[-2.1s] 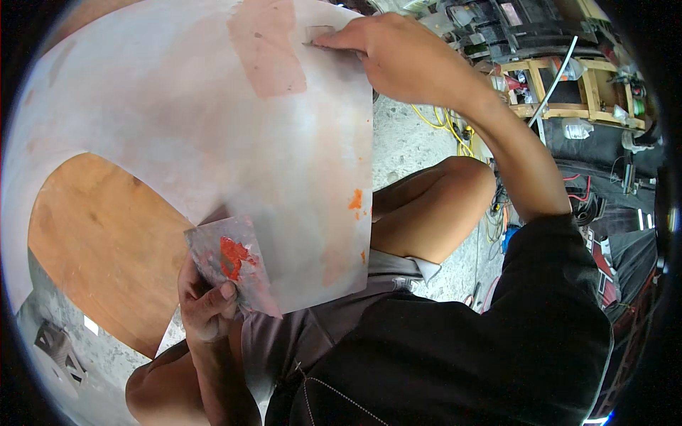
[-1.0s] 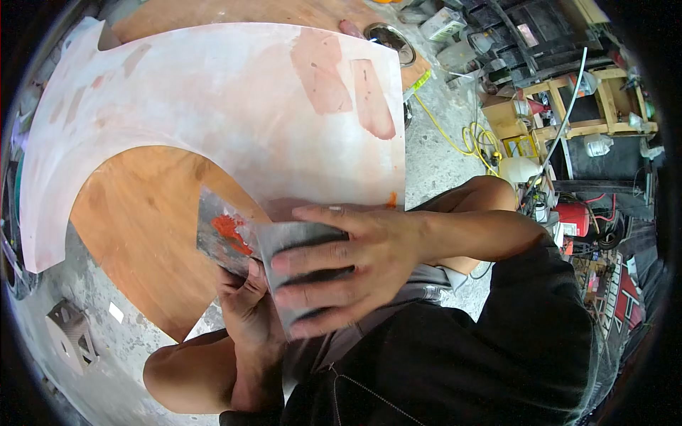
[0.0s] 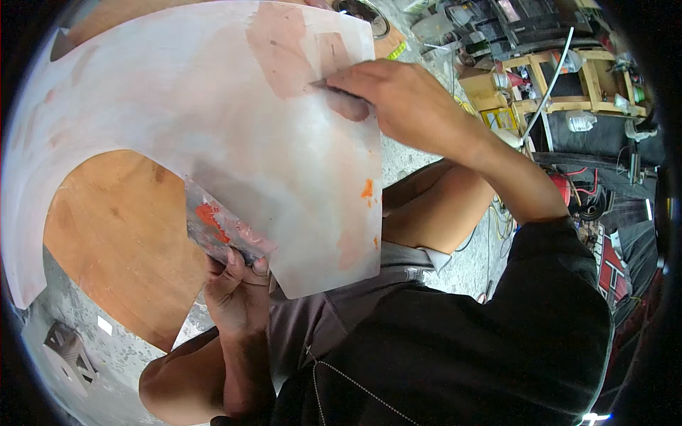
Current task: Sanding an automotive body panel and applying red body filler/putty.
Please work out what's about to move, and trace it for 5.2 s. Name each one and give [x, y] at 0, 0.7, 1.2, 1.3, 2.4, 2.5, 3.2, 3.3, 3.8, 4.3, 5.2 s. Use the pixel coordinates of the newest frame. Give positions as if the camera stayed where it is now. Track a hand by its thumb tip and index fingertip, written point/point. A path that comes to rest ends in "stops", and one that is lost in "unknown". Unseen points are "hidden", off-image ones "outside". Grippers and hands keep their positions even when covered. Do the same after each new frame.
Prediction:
metal putty plate with a blob of red paste: [222, 226] [202, 232] [186, 255] [181, 264] [139, 247] [145, 244] [229, 215] [229, 211] [225, 212] [220, 215] [185, 277]
dark gray metal putty spreader: [339, 89] [378, 210] [299, 251] [300, 215] [327, 122] [331, 111] [229, 84] [238, 92] [310, 121] [386, 180] [276, 158]
left hand: [230, 253]/[220, 223] [216, 266]/[200, 230] [209, 285]/[193, 245] [198, 294]/[180, 250] [150, 282]/[131, 256] [154, 278]/[138, 251] [228, 248]/[217, 210] [228, 249]/[219, 209] [227, 246]/[214, 212] [218, 251]/[212, 209] [201, 301]/[179, 249]
right hand: [368, 100]/[340, 82] [419, 209]/[368, 205] [313, 290]/[293, 301] [317, 256]/[289, 263] [355, 134]/[293, 128] [352, 120]/[295, 114] [263, 64]/[221, 80] [254, 77]/[219, 87] [353, 115]/[297, 125] [400, 196]/[370, 187] [300, 202]/[257, 226]

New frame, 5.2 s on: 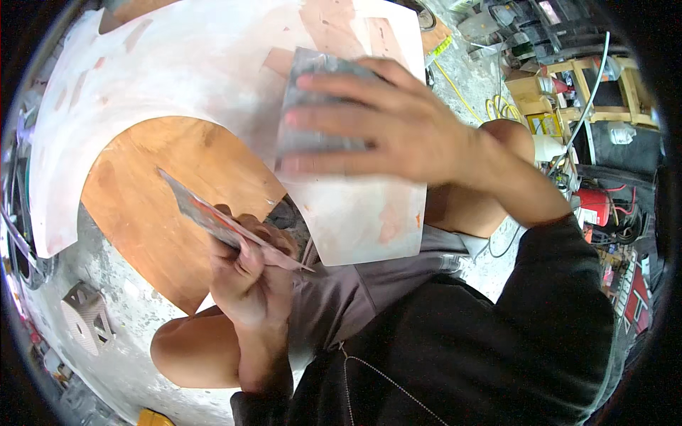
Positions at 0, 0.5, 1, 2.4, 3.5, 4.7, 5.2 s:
metal putty plate with a blob of red paste: [222, 224] [215, 190] [209, 176] [191, 274] [157, 212] [167, 192] [139, 195]
dark gray metal putty spreader: [325, 115] [275, 74] [421, 121] [274, 203] [333, 159] [318, 170] [290, 120]
left hand: [234, 248]/[221, 198] [225, 222]/[211, 186] [225, 212]/[221, 178] [219, 307]/[173, 239] [175, 241]/[154, 208] [171, 221]/[164, 196] [157, 221]/[135, 202]
right hand: [345, 161]/[301, 175] [308, 63]/[277, 71] [435, 144]/[419, 141] [312, 223]/[250, 234] [353, 183]/[307, 163] [379, 171]/[311, 167] [333, 173]/[273, 141]

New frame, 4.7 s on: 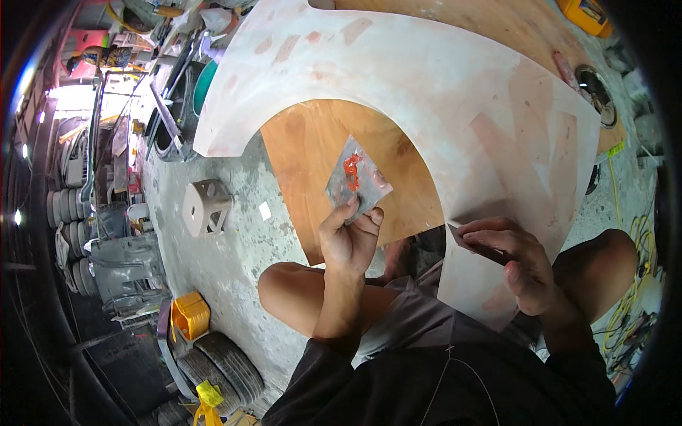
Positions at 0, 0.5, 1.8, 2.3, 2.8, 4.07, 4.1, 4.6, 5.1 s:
metal putty plate with a blob of red paste: [357, 179] [340, 177] [262, 195] [267, 191] [271, 189] [279, 188] [278, 187] [281, 187] [287, 181]
dark gray metal putty spreader: [477, 243] [478, 204] [314, 55] [325, 59] [354, 68] [378, 57] [369, 54] [316, 58] [350, 61]
left hand: [352, 202]/[353, 179] [347, 204]/[332, 178] [264, 219]/[260, 198] [266, 216]/[263, 193] [269, 214]/[266, 192] [277, 210]/[274, 188] [277, 210]/[273, 188] [279, 208]/[276, 186] [285, 203]/[283, 182]
right hand: [511, 269]/[474, 236] [485, 253]/[462, 213] [318, 56]/[320, 54] [327, 61]/[328, 57] [357, 71]/[352, 69] [375, 69]/[370, 65] [367, 67]/[364, 63] [319, 63]/[322, 59] [360, 71]/[364, 69]

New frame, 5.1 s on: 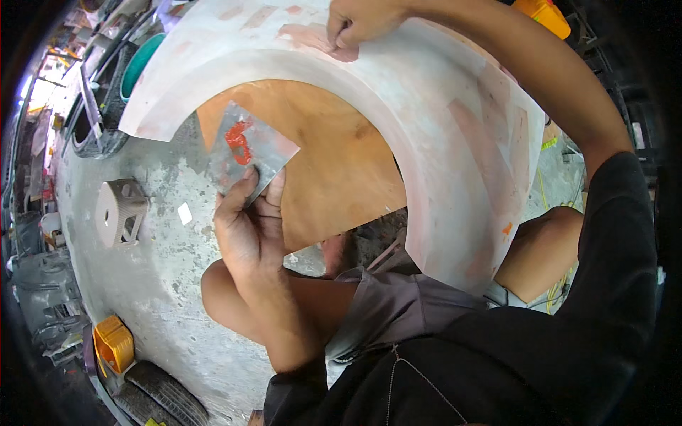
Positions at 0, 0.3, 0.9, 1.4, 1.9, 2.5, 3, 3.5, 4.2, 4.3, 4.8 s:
metal putty plate with a blob of red paste: [250, 149] [247, 151] [251, 151] [360, 117] [384, 113] [400, 128] [363, 99] [384, 122] [348, 64] [335, 80] [351, 104]
dark gray metal putty spreader: [340, 34] [369, 47] [529, 74] [527, 101] [536, 127] [484, 117] [519, 101] [497, 124] [485, 177] [486, 167] [472, 134]
left hand: [249, 175]/[242, 153] [248, 173]/[244, 149] [267, 175]/[254, 132] [377, 150]/[355, 109] [413, 143]/[368, 106] [420, 176]/[381, 116] [375, 150]/[345, 112] [389, 157]/[352, 121] [349, 120]/[331, 85] [328, 129]/[319, 96] [377, 162]/[369, 119]
right hand: [350, 44]/[348, 46] [375, 58]/[366, 58] [549, 79]/[516, 34] [541, 119]/[510, 51] [541, 141]/[523, 77] [505, 151]/[497, 122] [524, 115]/[518, 74] [506, 131]/[502, 109] [496, 171]/[498, 158] [497, 171]/[506, 155] [481, 187]/[476, 190]

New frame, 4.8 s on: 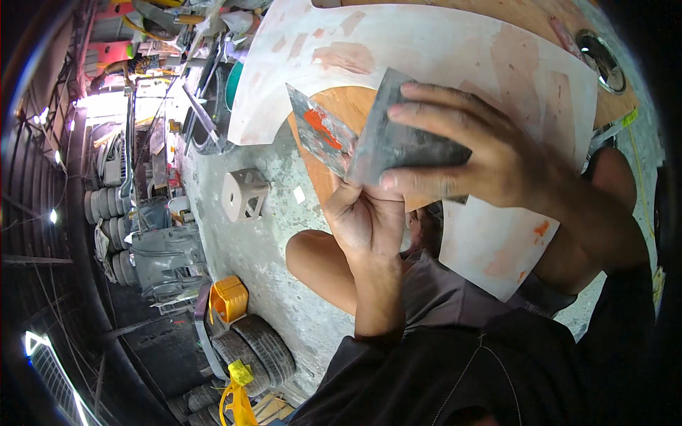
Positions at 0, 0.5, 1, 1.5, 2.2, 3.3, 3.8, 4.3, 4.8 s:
metal putty plate with a blob of red paste: [322, 133] [298, 165] [317, 156] [352, 148] [383, 145] [326, 175] [349, 168] [316, 172] [353, 163]
dark gray metal putty spreader: [407, 136] [427, 102] [434, 116] [466, 124] [452, 166] [437, 129] [440, 145] [442, 148] [446, 173]
left hand: [345, 170]/[348, 136] [319, 203]/[306, 174] [322, 182]/[325, 154] [340, 180]/[334, 157] [372, 166]/[361, 140] [331, 196]/[322, 167] [362, 183]/[344, 159] [333, 191]/[326, 166] [371, 182]/[357, 152]
right hand: [436, 184]/[401, 190] [458, 122]/[417, 113] [453, 122]/[425, 73] [468, 130]/[438, 85] [459, 158]/[436, 135] [451, 141]/[440, 113] [459, 165]/[418, 104] [457, 163]/[412, 110] [458, 181]/[419, 129]

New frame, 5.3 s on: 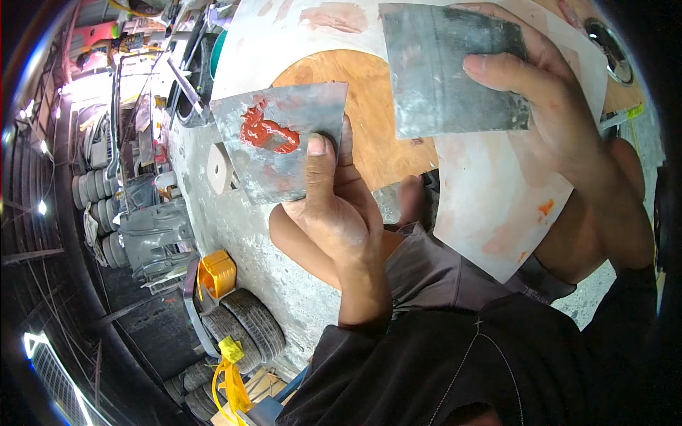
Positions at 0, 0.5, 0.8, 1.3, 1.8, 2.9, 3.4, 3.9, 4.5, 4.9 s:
metal putty plate with a blob of red paste: [281, 138] [315, 133] [332, 136] [371, 136] [305, 138] [362, 159] [301, 119] [327, 121] [340, 152] [336, 111]
dark gray metal putty spreader: [453, 70] [456, 65] [460, 69] [460, 66] [411, 166] [433, 174] [552, 6] [497, 27] hidden hidden
left hand: [316, 141]/[297, 114] [369, 127]/[322, 106] [396, 132]/[336, 105] [426, 151]/[384, 120] [331, 157]/[327, 132] [356, 195]/[364, 127] [312, 138]/[304, 118] [311, 126]/[313, 118] [325, 159]/[323, 152] [313, 120]/[319, 114]
right hand: [466, 76]/[437, 30] [475, 58]/[453, 18] [485, 61]/[469, 21] [477, 49]/[455, 14] [448, 199]/[427, 195] [436, 149]/[413, 119] unknown

